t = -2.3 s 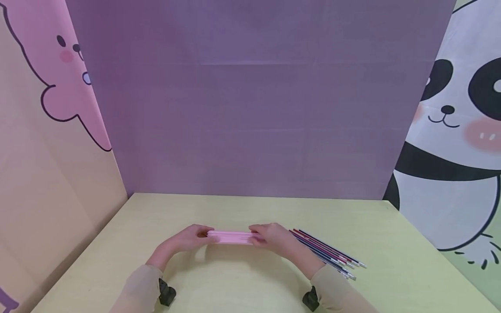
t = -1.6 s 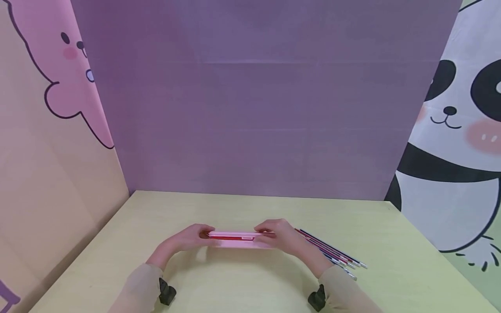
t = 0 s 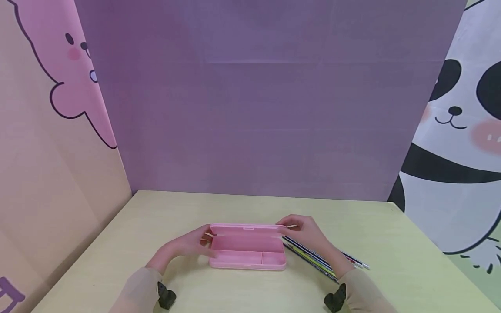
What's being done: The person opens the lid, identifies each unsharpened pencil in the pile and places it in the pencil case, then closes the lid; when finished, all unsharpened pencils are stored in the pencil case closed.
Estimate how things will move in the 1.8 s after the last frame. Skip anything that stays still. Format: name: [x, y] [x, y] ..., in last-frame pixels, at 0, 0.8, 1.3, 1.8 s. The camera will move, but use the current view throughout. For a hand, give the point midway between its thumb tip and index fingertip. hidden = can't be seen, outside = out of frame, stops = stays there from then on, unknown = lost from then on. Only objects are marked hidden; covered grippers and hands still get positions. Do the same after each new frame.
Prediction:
left hand: [229, 239] [225, 220] [230, 225] [228, 236]
right hand: [286, 225] [289, 210] [288, 207] [286, 211]

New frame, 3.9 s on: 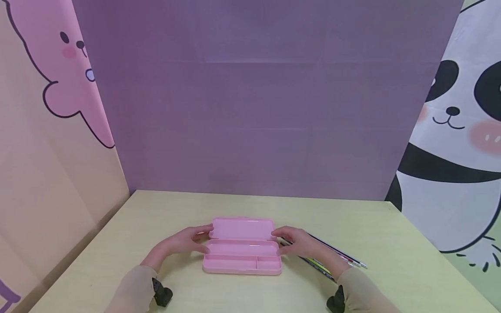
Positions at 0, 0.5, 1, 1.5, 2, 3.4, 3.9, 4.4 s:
right hand: [283, 239] [283, 236] [303, 226] [324, 225] [338, 233] [344, 246] stops

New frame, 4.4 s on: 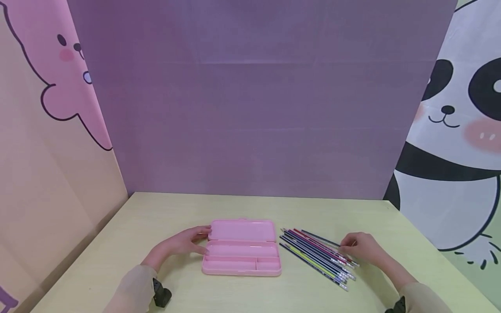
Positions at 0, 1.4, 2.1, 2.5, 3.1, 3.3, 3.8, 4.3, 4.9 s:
dark blue pencil: [335, 244] [303, 229] [277, 228] [264, 231] [248, 243] [247, 245] [245, 247] stops
right hand: [346, 246] [319, 229] [294, 229] [284, 231] [270, 241] [268, 242] [266, 244] [266, 241] [271, 235]

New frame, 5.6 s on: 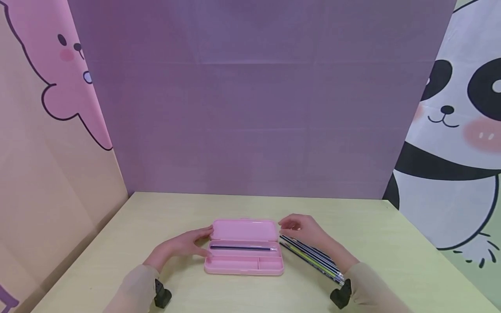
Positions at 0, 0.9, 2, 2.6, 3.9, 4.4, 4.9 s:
red pencil: [325, 246] [325, 246] [325, 246] [325, 246] [328, 244] [324, 237] [317, 234]
right hand: [288, 226] [315, 226] [335, 236] [334, 241] [339, 244] [335, 239] [327, 233]

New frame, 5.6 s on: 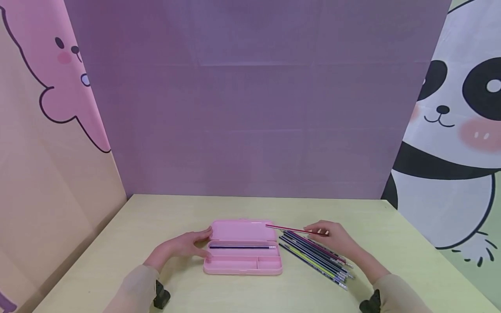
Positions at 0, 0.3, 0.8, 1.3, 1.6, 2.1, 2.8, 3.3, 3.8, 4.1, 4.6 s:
red pencil: [300, 230] [291, 230] [277, 231] [263, 235] [254, 239] [247, 245] [243, 250] stops
right hand: [314, 230] [308, 231] [296, 231] [283, 234] [276, 237] [267, 242] [265, 246] [264, 247] [264, 245] [267, 242] [277, 233]

